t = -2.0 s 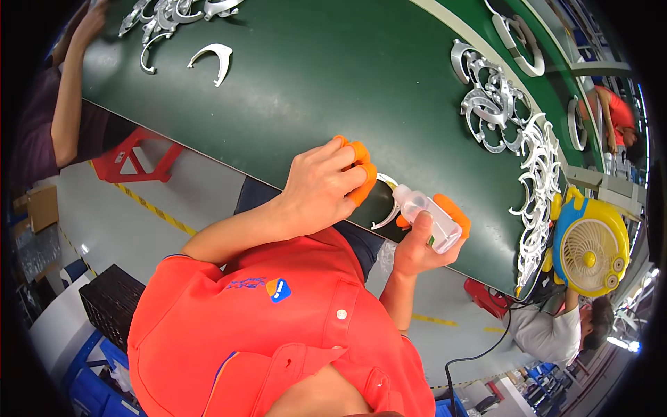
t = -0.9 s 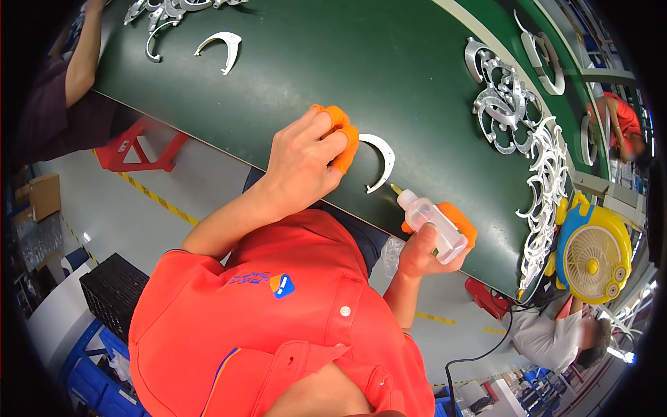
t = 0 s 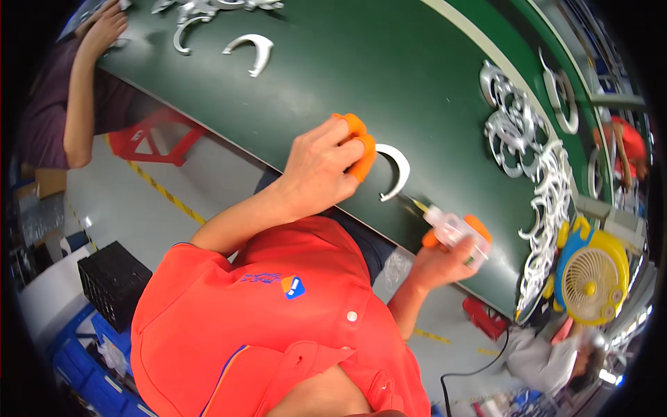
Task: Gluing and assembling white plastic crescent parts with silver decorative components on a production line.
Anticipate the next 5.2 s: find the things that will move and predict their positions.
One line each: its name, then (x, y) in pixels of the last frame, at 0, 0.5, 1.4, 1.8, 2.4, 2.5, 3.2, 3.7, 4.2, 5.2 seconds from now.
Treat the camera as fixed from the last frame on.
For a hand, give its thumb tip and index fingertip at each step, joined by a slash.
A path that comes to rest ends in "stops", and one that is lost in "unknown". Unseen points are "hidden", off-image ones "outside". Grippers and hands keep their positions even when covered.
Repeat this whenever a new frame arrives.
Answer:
clear plastic glue bottle: (456, 234) (499, 247) (507, 274) (506, 276) (461, 226) (458, 225) (450, 227) (452, 240) (438, 237) (511, 238)
white plastic crescent: (402, 167) (218, 53) stops
white plastic crescent: hidden hidden hidden (484, 204) (415, 202) (416, 202) (417, 201) (406, 173) (402, 168) (380, 90)
left hand: (365, 152)/(363, 147) (189, 65)/(182, 67) (530, 207)/(532, 204) (472, 182)/(472, 180) (390, 177)/(398, 168) (389, 178)/(396, 170) (386, 180)/(392, 175) (370, 155)/(371, 152) (365, 150)/(366, 146) (339, 77)/(339, 67)
right hand: (474, 237)/(475, 222) (521, 258)/(508, 233) (518, 288)/(513, 262) (518, 288)/(513, 263) (469, 218)/(475, 212) (463, 218)/(472, 212) (444, 215)/(465, 220) (450, 242)/(465, 233) (425, 230)/(449, 233) (513, 255)/(518, 228)

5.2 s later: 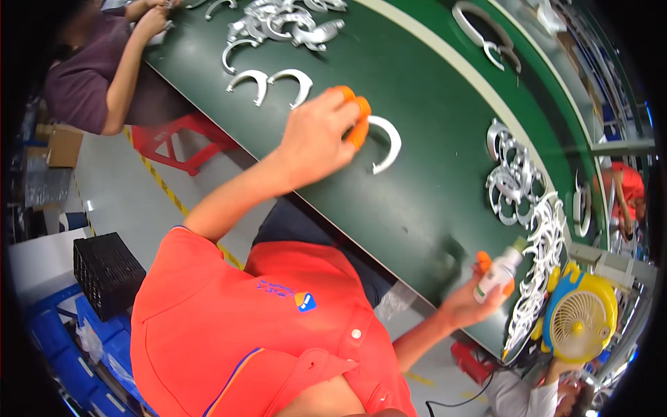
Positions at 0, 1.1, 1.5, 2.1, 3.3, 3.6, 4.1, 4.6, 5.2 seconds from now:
clear plastic glue bottle: (499, 274) (526, 262) stops
white plastic crescent: (394, 139) (347, 68) stops
white headphone headband: hidden outside outside outside outside (441, 33) (410, 179) (360, 226) (370, 242)
silver crescent component: hidden hidden outside (216, 5) stops
left hand: (361, 123)/(362, 115) (254, 6)/outside outside outside outside outside (436, 61)/(441, 44) (402, 118)/(397, 110) (455, 173)/(465, 170)
right hand: (501, 289)/(507, 266) (559, 286)/(571, 290) (471, 206)/(466, 195) (445, 191)/(440, 180) (452, 191)/(450, 180) (409, 85)/(466, 66) (504, 168)/(486, 160) (416, 212)/(414, 207) (521, 206)/(517, 201)

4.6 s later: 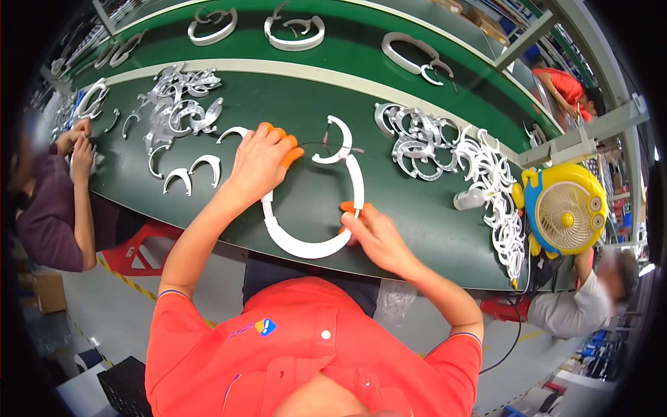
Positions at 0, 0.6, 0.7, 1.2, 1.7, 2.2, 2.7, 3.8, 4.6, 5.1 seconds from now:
white headphone headband: (310, 249) (316, 256) (317, 256) (318, 256) (318, 256) (318, 257) (322, 260) (311, 267) (309, 262) (305, 262)
silver crescent component: hidden (429, 142) (432, 142) (399, 147) (396, 146) (361, 146) (342, 149) (368, 160) (356, 151) (351, 147)
left hand: (298, 149)/(292, 145) (353, 169)/(361, 161) (352, 172)/(363, 165) (338, 166)/(343, 157) (341, 171)/(345, 163) (352, 169)/(347, 160) (324, 167)/(315, 156) (349, 183)/(353, 143) (347, 163)/(354, 145) (341, 156)/(347, 140)
right hand: (344, 216)/(345, 212) (437, 159)/(433, 157) (444, 158)/(437, 156) (412, 186)/(412, 175) (408, 184)/(407, 173) (373, 170)/(378, 156) (431, 133)/(435, 127) (376, 165)/(372, 154) (373, 158)/(373, 147) (363, 148)/(365, 142)

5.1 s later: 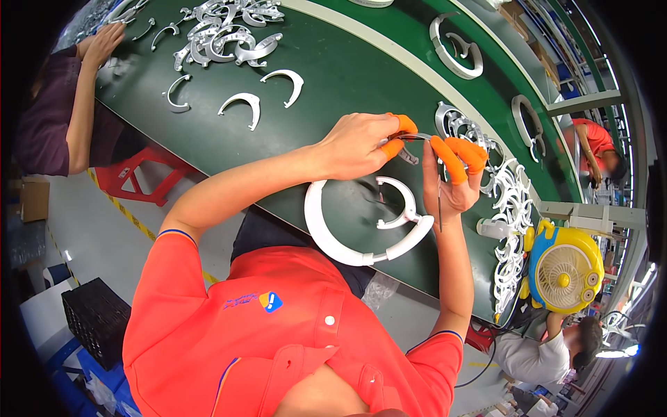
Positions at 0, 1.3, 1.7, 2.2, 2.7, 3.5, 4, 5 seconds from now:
silver crescent component: (414, 139) (412, 139) (413, 138) (415, 142) (415, 140) (407, 134) (407, 134) (396, 126)
left hand: (398, 143)/(410, 129) (397, 142)/(410, 130) (397, 148)/(418, 128) (394, 150)/(411, 132) (398, 147)/(411, 131) (402, 135)/(418, 126) (410, 137)/(421, 123) (391, 130)/(399, 106)
right hand: (426, 145)/(435, 142) (424, 146)/(432, 144) (426, 149)/(435, 147) (425, 151)/(437, 151) (427, 150)/(437, 146) (424, 146)/(436, 142) (424, 145)/(436, 142) (411, 135)/(416, 121)

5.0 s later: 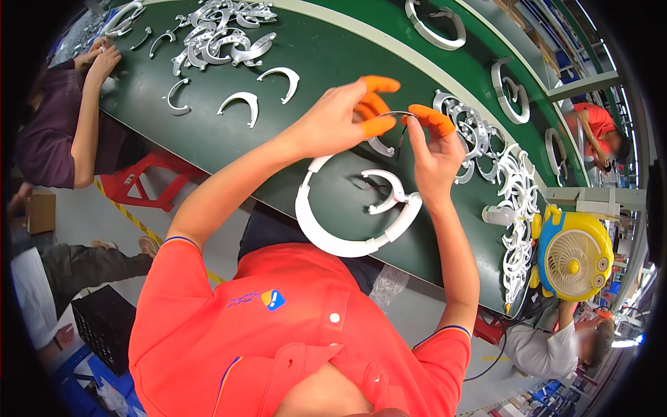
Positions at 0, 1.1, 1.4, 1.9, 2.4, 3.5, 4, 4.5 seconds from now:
white plastic crescent: (291, 76) (291, 76) (291, 76) (291, 76) hidden (344, 98) (339, 105) (338, 103)
white headphone headband: (323, 238) (318, 243) (315, 245) (312, 241) (285, 219) (288, 223) (293, 225) (292, 228)
silver crescent component: (393, 116) (390, 130) (389, 133) (376, 121) (258, 91) (326, 88) (330, 95) (334, 96)
left hand: (388, 120)/(395, 96) (373, 140)/(373, 136) (367, 144)/(372, 136) (356, 134)/(364, 129) (253, 103)/(264, 95) (309, 124)/(325, 99) (316, 121)/(331, 97) (329, 126)/(330, 97)
right hand: (409, 124)/(413, 110) (395, 133)/(408, 128) (395, 135)/(405, 128) (396, 122)/(397, 105) (286, 105)/(305, 97) (362, 126)/(363, 116) stops

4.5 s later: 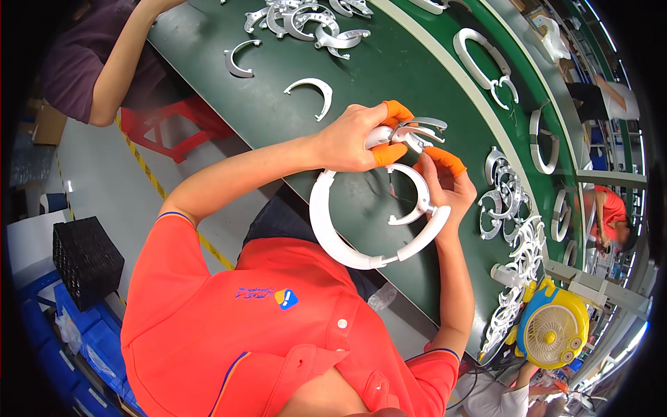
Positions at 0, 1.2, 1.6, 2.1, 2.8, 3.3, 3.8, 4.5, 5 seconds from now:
clear plastic glue bottle: (507, 275) (507, 275) (507, 275) (507, 275) (507, 275) (509, 277) (507, 278) (510, 329) (500, 322)
white plastic crescent: (417, 133) (435, 150) (444, 149) (460, 159) hidden hidden hidden hidden hidden
white headphone headband: (327, 237) (330, 239) (340, 236) (353, 252) (552, 159) (556, 203) stops
silver crescent component: (413, 123) (427, 142) (436, 144) (451, 152) hidden hidden hidden hidden hidden
white headphone headband: (470, 66) (470, 66) (470, 66) (470, 66) (470, 66) (547, 141) (519, 108) (524, 138) (524, 138)
left hand: (398, 151)/(408, 122) (409, 152)/(423, 137) (395, 154)/(415, 138) (416, 163)/(428, 147) (547, 116)/(537, 108) (499, 94)/(503, 95) (498, 105)/(501, 94) (505, 253)/(510, 245) (541, 221)/(541, 220)
right hand: (422, 159)/(429, 153) (432, 152)/(438, 138) (431, 156)/(444, 134) (440, 157)/(442, 144) (485, 297)/(502, 303) (489, 270)/(498, 273) (491, 268)/(498, 271) (502, 332)/(506, 313) (498, 323)/(496, 309)

